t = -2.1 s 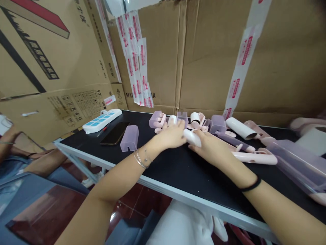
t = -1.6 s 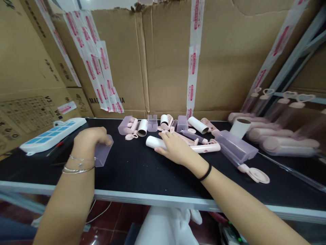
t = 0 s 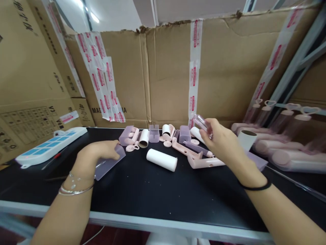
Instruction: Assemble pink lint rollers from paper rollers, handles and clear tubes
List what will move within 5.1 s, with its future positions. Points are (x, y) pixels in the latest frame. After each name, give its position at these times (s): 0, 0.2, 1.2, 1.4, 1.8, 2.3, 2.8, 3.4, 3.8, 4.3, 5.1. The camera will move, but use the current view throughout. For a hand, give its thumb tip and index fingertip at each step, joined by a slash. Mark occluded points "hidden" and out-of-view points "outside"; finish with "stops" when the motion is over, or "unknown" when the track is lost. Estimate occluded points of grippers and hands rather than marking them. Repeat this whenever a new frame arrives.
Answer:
white paper roller with pink end caps: (162, 160) (162, 160) (132, 161) (129, 161) stops
clear purple tube handle: (205, 127) (212, 120) (196, 142) (195, 141) (186, 139) (185, 143) (202, 132) (194, 135) (176, 148) (182, 145) (177, 147)
pink roller frame: (185, 150) (185, 150) (185, 150) (185, 150) (174, 148) (174, 150) (179, 138) (166, 135) (162, 141) (158, 136) (164, 137)
left hand: (117, 156)/(121, 148) (143, 150)/(143, 136) (162, 157)/(160, 148) (168, 158)/(170, 147) (172, 151)/(171, 143) (173, 147)/(170, 148) (155, 198)/(169, 196) (168, 147)/(164, 140) (160, 133)/(166, 142) (170, 144)/(164, 138) (166, 144)/(166, 143)
right hand: (202, 130)/(203, 124) (209, 126)/(211, 122) (197, 145)/(199, 147) (201, 144)/(199, 143) (189, 146)/(191, 145) (188, 148)/(188, 145) (197, 143)/(202, 142) (189, 133)/(194, 142) (177, 152)/(176, 150) (180, 150)/(183, 147) (177, 151)/(185, 160)

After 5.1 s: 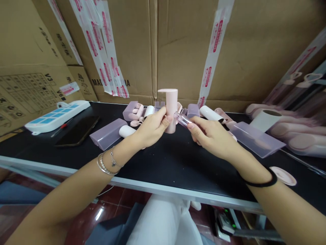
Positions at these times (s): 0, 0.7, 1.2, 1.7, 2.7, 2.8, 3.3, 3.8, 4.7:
clear purple tube handle: (185, 122) (181, 135) (182, 139) (182, 142) (184, 140) (185, 140) (185, 141) (180, 155) (175, 162)
pink roller frame: (171, 110) (165, 124) (168, 128) hidden hidden (171, 128) (166, 133) (162, 145) (160, 143)
left hand: (174, 118)/(173, 118) (172, 113)/(174, 124) (182, 120)/(177, 130) unknown
right hand: (186, 126)/(193, 136) (182, 136)/(193, 149) (182, 142)/(193, 152) (181, 144)/(188, 152) (181, 141)/(189, 151) (183, 140)/(190, 149) (187, 145)/(183, 143) (182, 157)/(185, 158) (176, 163)/(178, 159)

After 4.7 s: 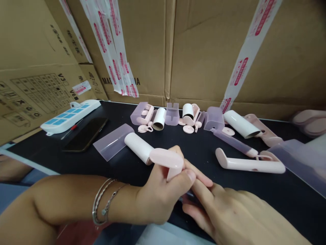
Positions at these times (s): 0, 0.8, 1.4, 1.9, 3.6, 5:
clear purple tube handle: (191, 198) (188, 189) (212, 154) (201, 172) (195, 171) (228, 129)
pink roller frame: (171, 171) (165, 164) (193, 139) (175, 154) hidden (217, 105)
left hand: (196, 172)/(199, 183) (197, 163)/(181, 165) (176, 133)/(201, 132) (187, 130)/(197, 145) unknown
right hand: (192, 204)/(194, 191) (187, 189)/(192, 182) (208, 161)/(212, 162) (201, 176)/(200, 176) (197, 181)/(207, 184) (224, 140)/(232, 136)

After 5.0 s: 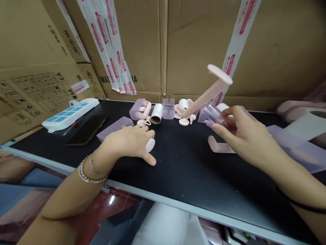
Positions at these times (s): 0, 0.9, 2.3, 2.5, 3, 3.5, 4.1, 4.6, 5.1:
white paper roller with pink end caps: (143, 140) (165, 146) (174, 141) (175, 142) (176, 139) (178, 130) (172, 126) (173, 131) (180, 134)
clear purple tube handle: (216, 116) (198, 142) (204, 137) (204, 137) (205, 136) (207, 133) (203, 133) (202, 134) hidden
pink roller frame: (206, 96) (181, 143) (187, 137) (188, 136) (188, 135) (190, 128) (187, 127) (185, 130) (191, 140)
left hand: (153, 164)/(149, 143) (159, 156)/(166, 131) (173, 165)/(181, 136) (175, 166)/(181, 136) (176, 161)/(180, 129) (180, 152)/(180, 112) (178, 126)/(174, 115) (180, 133)/(178, 116) (195, 143)/(183, 119)
right hand: (213, 126)/(220, 123) (205, 146)/(200, 143) (211, 141)/(209, 139) (212, 140)/(210, 140) (212, 140)/(211, 140) (212, 138)/(214, 135) (209, 138)/(209, 138) (207, 140)/(207, 138) (195, 139)/(186, 116)

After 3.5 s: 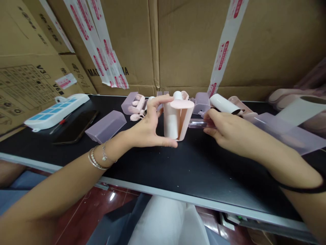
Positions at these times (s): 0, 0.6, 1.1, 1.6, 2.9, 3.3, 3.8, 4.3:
white paper roller with pink end caps: (171, 120) (166, 118) (167, 123) (173, 125) (179, 136) (178, 140) (180, 136) (191, 138)
pink roller frame: (184, 119) (181, 119) (180, 122) (185, 130) (192, 143) (191, 146) (195, 141) (203, 132)
left hand: (174, 144)/(171, 102) (171, 118)/(167, 107) (173, 125)/(171, 107) (189, 133)/(176, 109) (201, 139)/(192, 121) (201, 139)/(194, 125) (200, 140)/(194, 124) (205, 154)/(202, 135)
right hand: (206, 128)/(208, 126) (203, 128)/(203, 128) (201, 130)/(201, 128) (187, 127)/(178, 105) (194, 119)/(185, 116) (199, 119)/(188, 118) (203, 115)/(191, 115) (206, 113)/(193, 115)

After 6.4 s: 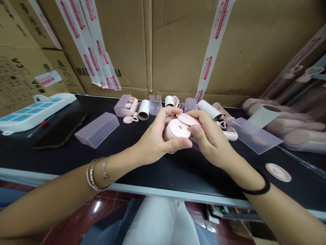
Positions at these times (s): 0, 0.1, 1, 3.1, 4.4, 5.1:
white paper roller with pink end caps: (176, 133) (167, 132) (175, 131) (205, 112) (196, 115) (190, 109)
pink roller frame: (188, 128) (185, 136) (180, 150) (194, 140) (184, 137) (180, 124)
left hand: (192, 138)/(179, 114) (183, 126)/(174, 109) (195, 143)/(184, 108) (193, 132)/(192, 115) (184, 134)/(178, 132) (181, 120)/(178, 124)
right hand: (193, 126)/(184, 118) (195, 124)/(186, 120) (193, 130)/(180, 122) (192, 133)/(206, 89) (178, 127)/(188, 103) (182, 125)/(192, 88)

